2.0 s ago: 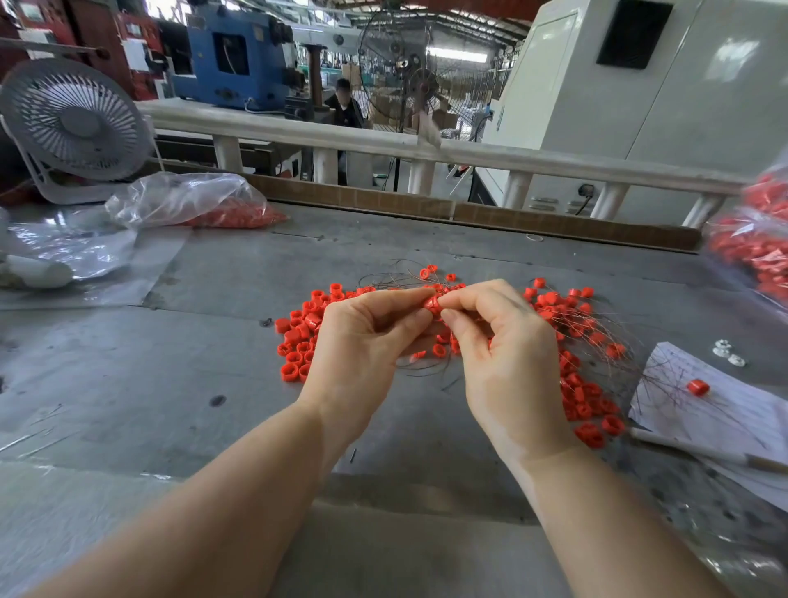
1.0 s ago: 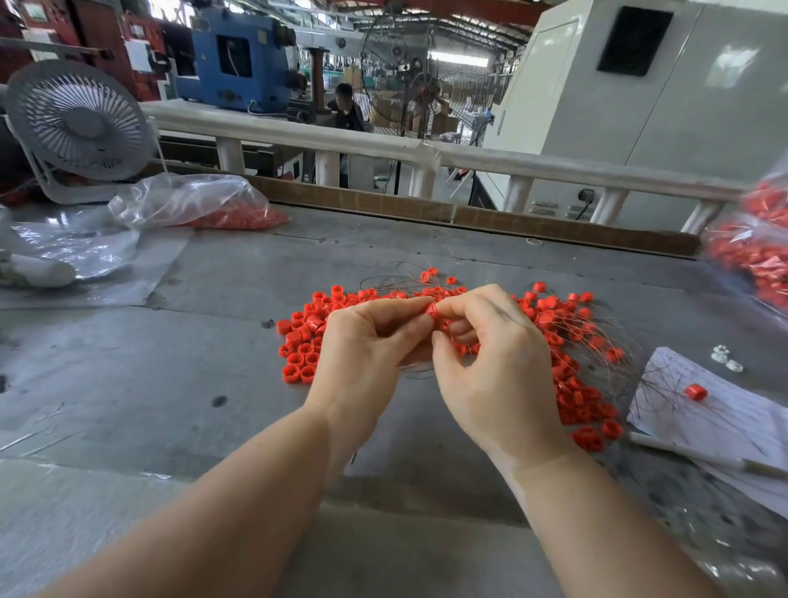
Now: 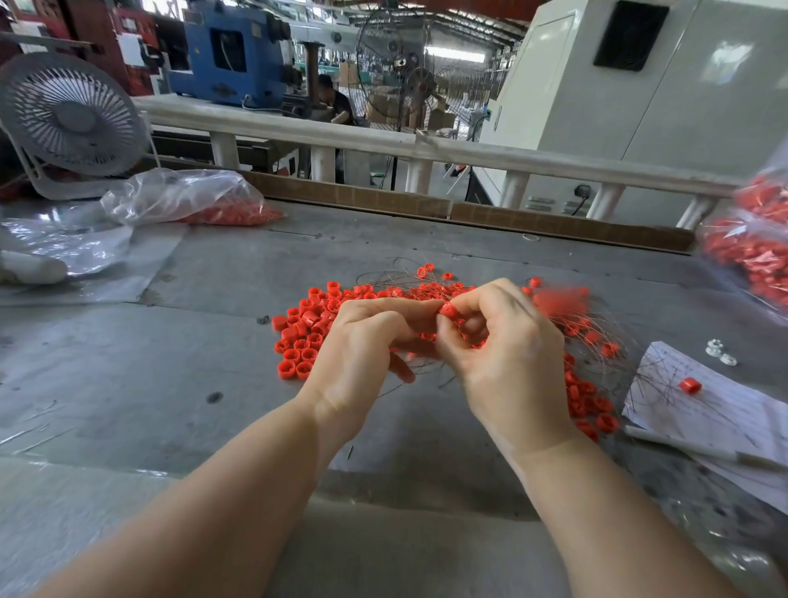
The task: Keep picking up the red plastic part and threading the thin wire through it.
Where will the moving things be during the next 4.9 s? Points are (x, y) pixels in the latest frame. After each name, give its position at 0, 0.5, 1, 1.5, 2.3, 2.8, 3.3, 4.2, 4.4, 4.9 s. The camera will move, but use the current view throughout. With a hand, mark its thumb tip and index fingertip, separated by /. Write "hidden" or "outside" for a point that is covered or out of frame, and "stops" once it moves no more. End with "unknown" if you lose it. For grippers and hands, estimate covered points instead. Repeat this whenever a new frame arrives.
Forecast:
red plastic cap: (449, 312) (450, 315) (441, 305) (430, 302) (431, 303) (418, 301) (432, 316) hidden hidden hidden
thin wire: hidden hidden hidden hidden (445, 303) (439, 300) (424, 299) hidden hidden hidden
left hand: (404, 341)/(455, 309) (418, 342)/(463, 311) (438, 318)/(444, 309) (430, 312)/(445, 291) (441, 316)/(451, 297) (431, 309)/(449, 297) (453, 334)/(436, 298) (448, 313)/(456, 300) (444, 326)/(462, 310) (443, 331)/(459, 310)
right hand: (448, 314)/(455, 320) (451, 316)/(464, 328) (441, 312)/(451, 302) (434, 296)/(429, 283) (440, 302)/(437, 286) (444, 298)/(434, 289) (432, 307)/(425, 304) (450, 299)/(432, 297) (426, 315)/(402, 303) (424, 324)/(407, 307)

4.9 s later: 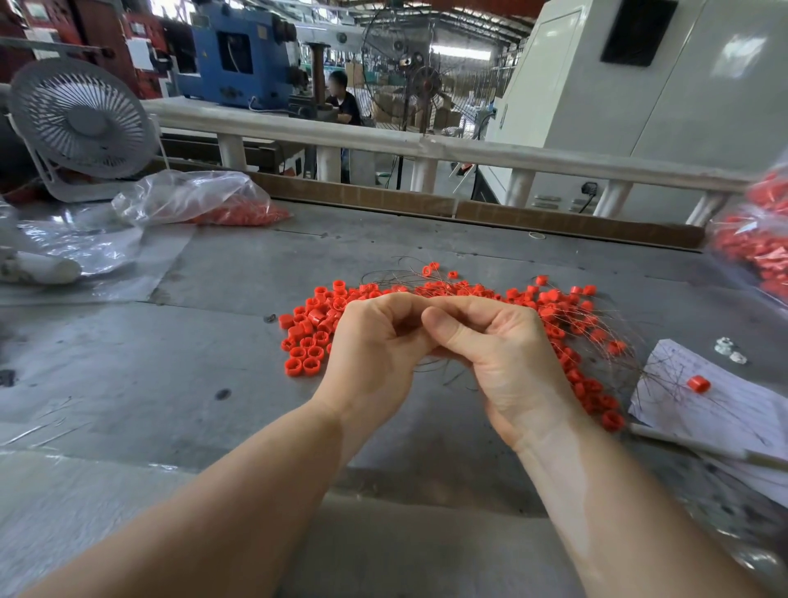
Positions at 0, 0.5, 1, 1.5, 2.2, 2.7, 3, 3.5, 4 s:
red plastic cap: hidden (435, 298) (433, 301) (437, 303) (390, 297) (509, 301) hidden hidden hidden
thin wire: hidden (445, 305) (444, 299) (442, 303) (444, 299) (560, 303) hidden hidden hidden
left hand: (447, 328)/(463, 308) (427, 297)/(448, 279) (430, 297)/(460, 298) (440, 312)/(443, 311) (391, 286)/(396, 300) (412, 307)/(419, 308) (404, 305)/(406, 322) (389, 305)/(391, 315) (400, 334)/(412, 332)
right hand: (427, 321)/(411, 305) (442, 304)/(425, 283) (440, 303)/(442, 291) (432, 305)/(441, 300) (484, 301)/(479, 309) (612, 290)/(600, 291) (640, 342)/(634, 307) (489, 327)/(470, 316) (437, 352)/(418, 338)

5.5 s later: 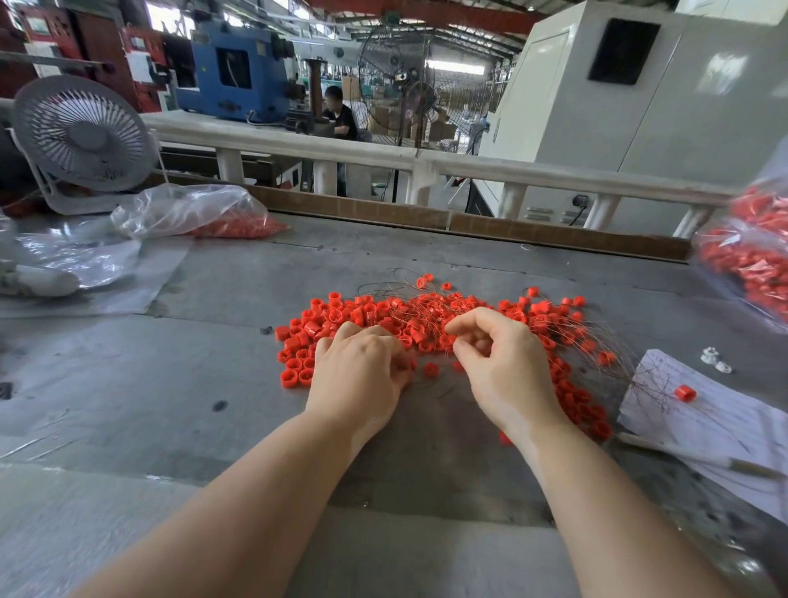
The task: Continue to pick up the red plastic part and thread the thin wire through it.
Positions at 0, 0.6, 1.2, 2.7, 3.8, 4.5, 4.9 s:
red plastic cap: (410, 363) (410, 363) (410, 363) (410, 363) (410, 363) (404, 364) (415, 327)
thin wire: hidden (435, 331) (456, 328) hidden (424, 344) (445, 334) (444, 325)
left hand: (416, 358)/(410, 353) (413, 328)/(414, 329) (382, 312)/(389, 323) (397, 334)/(404, 331) (416, 342)/(421, 336) (416, 354)/(419, 338) (413, 335)/(421, 323)
right hand: (459, 337)/(441, 333) (454, 330)/(446, 330) (486, 325)/(480, 322) (498, 333)/(474, 309) (438, 344)/(425, 339) (463, 331)/(447, 327) (459, 323)/(448, 324)

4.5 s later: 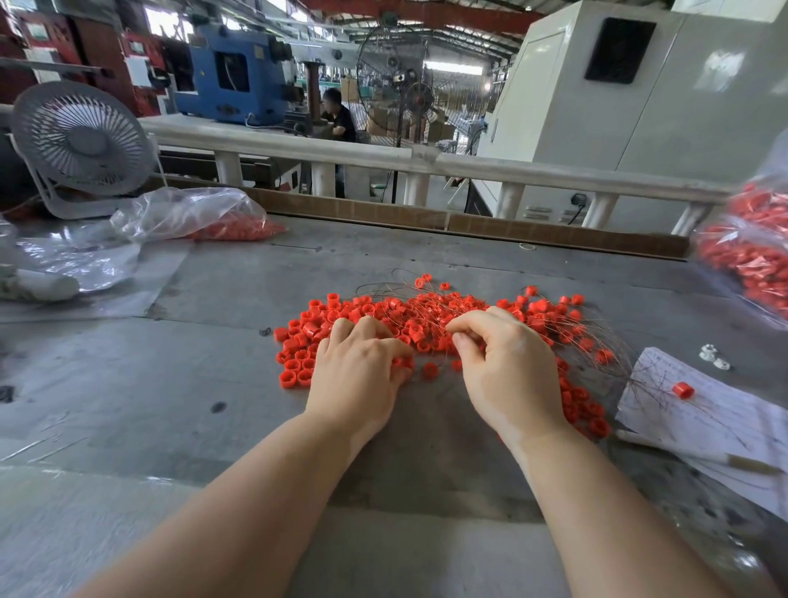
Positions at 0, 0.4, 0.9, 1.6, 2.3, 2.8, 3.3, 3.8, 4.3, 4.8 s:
red plastic cap: (401, 363) (411, 325) (410, 321) (417, 318) (415, 319) (412, 323) (414, 323) (423, 318) stops
thin wire: (443, 333) (442, 324) (435, 317) (441, 312) (438, 315) (428, 326) (428, 327) (436, 320) stops
left hand: (415, 353)/(418, 337) (412, 334)/(419, 322) (410, 327)/(417, 313) (415, 326)/(428, 305) (422, 335)/(424, 308) (431, 340)/(414, 317) (427, 337)/(429, 308) (405, 330)/(434, 307) (410, 322)/(436, 305) (413, 319)/(434, 304)
right hand: (461, 330)/(445, 327) (457, 322)/(446, 323) (450, 314)/(436, 311) (455, 309)/(443, 307) (451, 311)/(437, 310) (437, 321)/(423, 324) stops

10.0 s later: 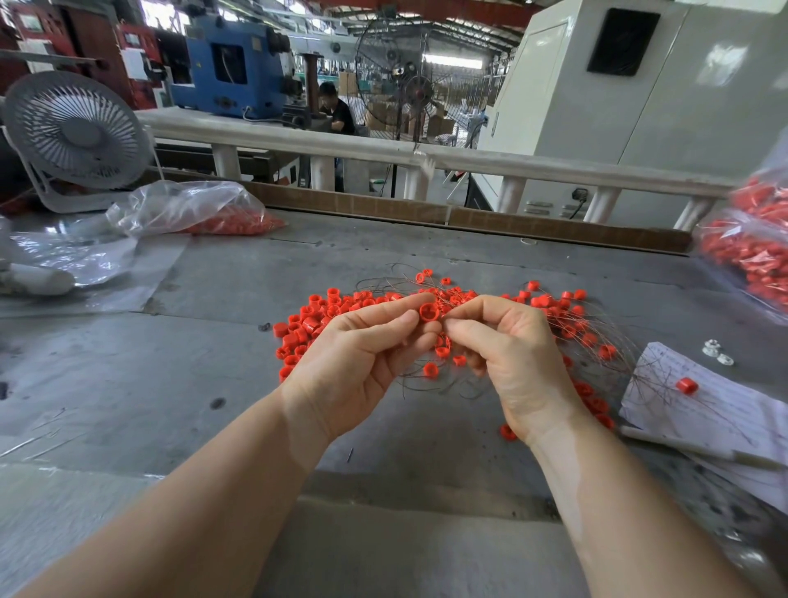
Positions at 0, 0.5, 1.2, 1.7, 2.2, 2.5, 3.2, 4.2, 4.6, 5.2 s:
red plastic cap: (428, 312) (426, 309) (429, 306) (424, 302) (425, 307) (415, 300) (418, 303) (416, 309) stops
thin wire: (443, 318) (441, 315) (445, 313) (439, 321) (438, 335) (433, 325) hidden hidden hidden hidden
small red plastic insert: (430, 370) (430, 370) (430, 370) (430, 370) (430, 370) (430, 370) (435, 360) (442, 357) (436, 346) hidden
left hand: (417, 323)/(440, 299) (419, 324)/(439, 299) (421, 321)/(443, 295) (415, 315)/(436, 294) (418, 315)/(439, 297) (409, 305)/(429, 290) (410, 310)/(431, 297) (409, 314)/(427, 299) stops
right hand: (439, 319)/(439, 325) (437, 316)/(434, 320) (445, 320)/(439, 321) (430, 330)/(424, 326) (416, 338)/(425, 339) (434, 333)/(435, 325) (443, 355)/(427, 355) (445, 342)/(433, 335) (437, 340)/(433, 339) (440, 345)/(439, 342)

